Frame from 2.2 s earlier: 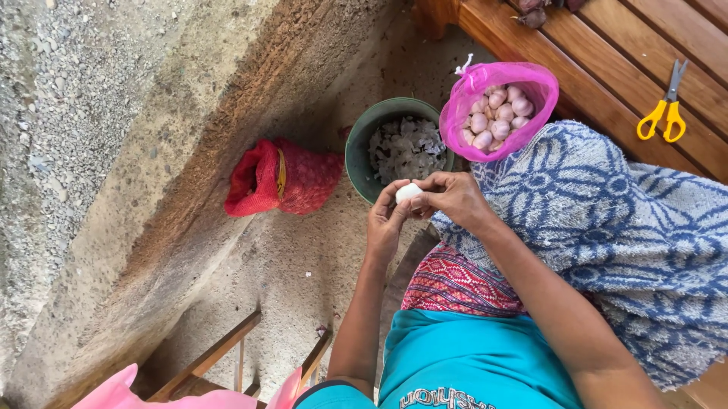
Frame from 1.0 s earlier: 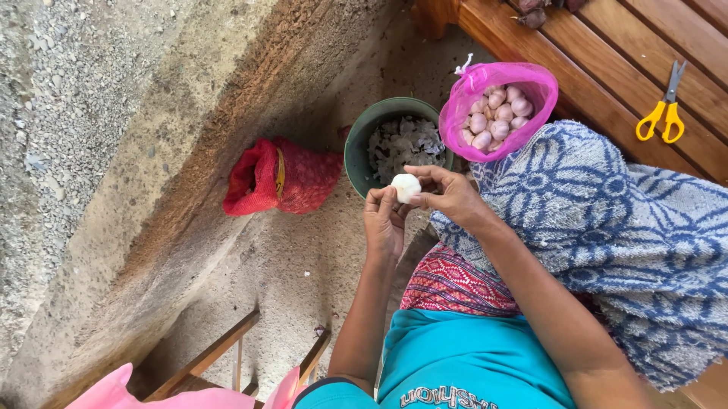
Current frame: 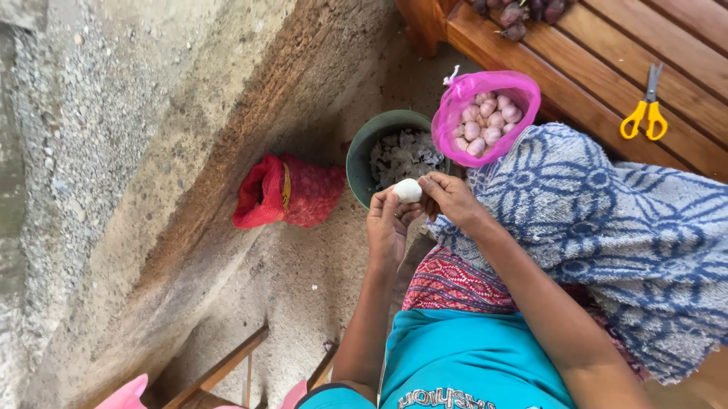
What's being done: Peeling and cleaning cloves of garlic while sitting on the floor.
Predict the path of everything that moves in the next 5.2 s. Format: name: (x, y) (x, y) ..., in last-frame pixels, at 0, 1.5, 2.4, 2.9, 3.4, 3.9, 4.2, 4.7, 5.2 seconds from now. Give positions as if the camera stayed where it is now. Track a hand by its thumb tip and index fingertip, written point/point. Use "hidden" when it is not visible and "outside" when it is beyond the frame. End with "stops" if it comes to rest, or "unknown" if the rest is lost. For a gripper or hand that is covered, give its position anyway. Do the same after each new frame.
white garlic bulb: hidden hidden hidden hidden hidden (465, 113) (472, 96) (432, 185) (415, 187)
left hand: (390, 195)/(396, 190) (583, 227)/(603, 206) (438, 126)/(444, 113) (464, 133)/(456, 123) (460, 125)/(450, 127) (472, 113)/(448, 95) (468, 98)/(465, 79) (430, 191)/(423, 175) (405, 199)/(401, 178)
right hand: (422, 179)/(420, 197) (645, 155)/(654, 142) (552, 125)/(581, 97) (576, 117)/(603, 86) (580, 108)/(604, 82) (562, 120)/(587, 93) (548, 136)/(572, 104) (515, 163)/(524, 131) (464, 193)/(467, 158)

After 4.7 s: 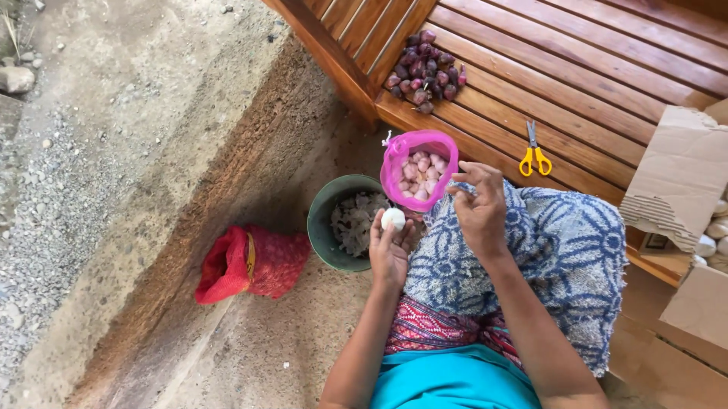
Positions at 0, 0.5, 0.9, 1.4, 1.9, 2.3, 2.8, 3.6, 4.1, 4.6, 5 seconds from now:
white garlic bulb: (392, 219) (376, 220) (380, 222) (392, 225) (393, 228) (393, 227) (390, 236) (392, 240) (396, 235) stops
left hand: (390, 224)/(383, 211) (367, 231)/(362, 212) (366, 230)/(366, 213) (382, 231)/(381, 213) (396, 236)/(388, 218) (396, 236)/(386, 219) (381, 234)/(389, 221) (381, 232)/(392, 219) (386, 236)/(388, 221) (397, 240)/(397, 225) (390, 234)/(395, 222)
right hand: (457, 192)/(460, 164) (419, 222)/(419, 192) (420, 222)/(416, 195) (413, 224)/(407, 207) (404, 231)/(400, 220) (404, 230)/(409, 226) (399, 229)/(406, 229) (398, 233)/(409, 238) (403, 233)/(400, 224) (404, 239)/(403, 230) (408, 229)/(403, 227)

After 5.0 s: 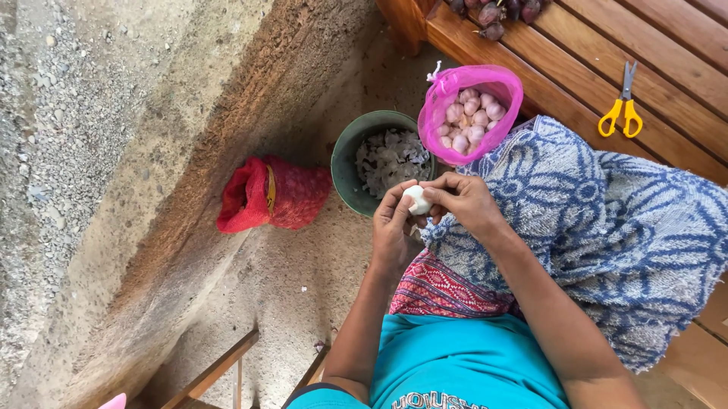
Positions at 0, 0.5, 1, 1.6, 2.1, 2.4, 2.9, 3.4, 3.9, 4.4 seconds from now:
left hand: (407, 198)/(413, 184) (402, 200)/(408, 176) (406, 199)/(399, 181) (414, 206)/(403, 186) (399, 198)/(411, 196) (390, 196)/(409, 192) (405, 203)/(401, 177) (411, 205)/(407, 179) stops

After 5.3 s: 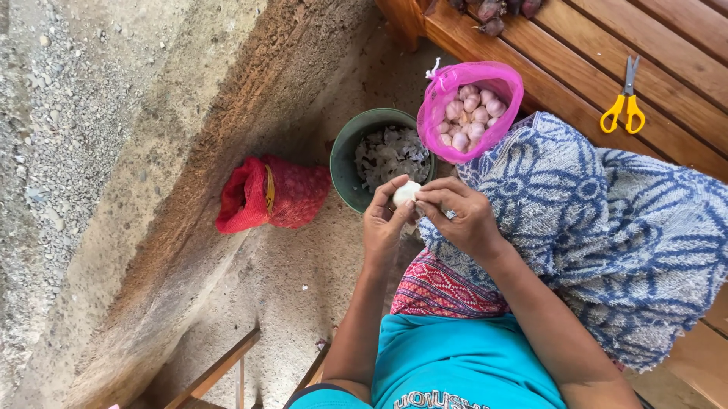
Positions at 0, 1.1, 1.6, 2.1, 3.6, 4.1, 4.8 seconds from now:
white garlic bulb: (407, 194) (408, 194) (410, 195) (380, 188) (370, 185) (379, 188) (379, 192)
left hand: (411, 203)/(405, 180) (417, 201)/(405, 181) (404, 200)/(402, 179) (376, 193)/(366, 179) (373, 188)/(362, 178) (373, 190)/(370, 179) (375, 192)/(375, 178)
right hand: (420, 204)/(420, 197) (426, 200)/(429, 196) (434, 193)/(433, 193) (398, 168)/(404, 167) (380, 182)/(381, 180) (385, 183)/(388, 184) (382, 184)/(386, 186)

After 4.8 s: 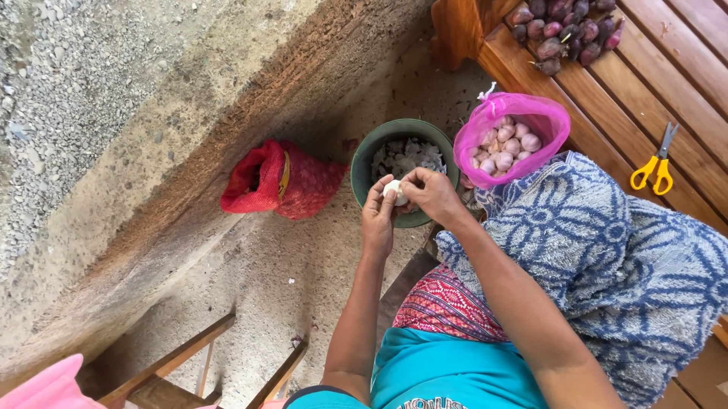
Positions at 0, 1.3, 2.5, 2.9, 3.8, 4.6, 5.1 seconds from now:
left hand: (391, 191)/(392, 177) (393, 193)/(390, 179) (389, 194)/(389, 176) (398, 197)/(397, 178) (397, 201)/(395, 186) (403, 199)/(407, 182) (397, 199)/(402, 180)
right hand: (401, 185)/(403, 188) (404, 185)/(402, 176) (403, 196)/(402, 181) (407, 189)/(408, 186) (423, 174)/(426, 175) (410, 185)/(408, 186) (424, 183)/(422, 170)

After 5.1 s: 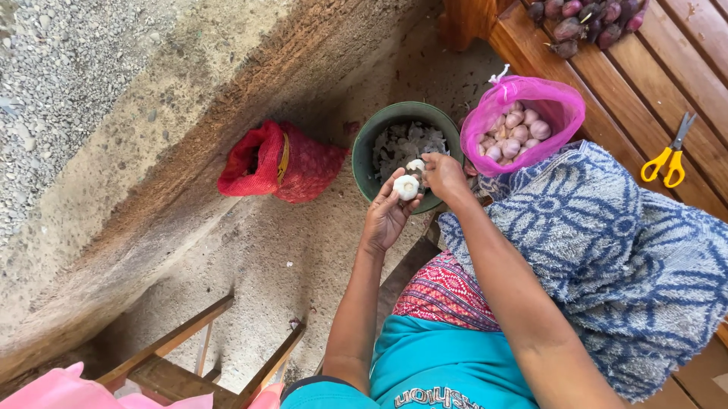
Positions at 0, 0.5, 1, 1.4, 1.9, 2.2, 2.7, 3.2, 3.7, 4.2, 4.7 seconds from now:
white garlic bulb: (406, 187) (403, 181) (399, 181) (402, 180) (400, 184) (405, 185) (405, 185) (398, 185) (392, 189) (527, 202) outside
left hand: (396, 191)/(401, 170) (405, 194)/(383, 168) (398, 190)/(390, 171) (399, 189)/(395, 169) (401, 189)/(395, 169) (399, 189)/(398, 172) (400, 189)/(398, 168) (381, 181)/(401, 178) (372, 183)/(389, 181) (501, 188)/(503, 191) (596, 255)/(597, 250)
right hand: (424, 173)/(422, 160) (410, 171)/(404, 173) (405, 178)/(400, 173) (405, 182)/(403, 174) (408, 175)/(409, 176) (409, 175)/(410, 176) (416, 167)/(417, 167) (408, 170)/(404, 167) (395, 174)/(394, 174) (522, 212)/(539, 186) outside

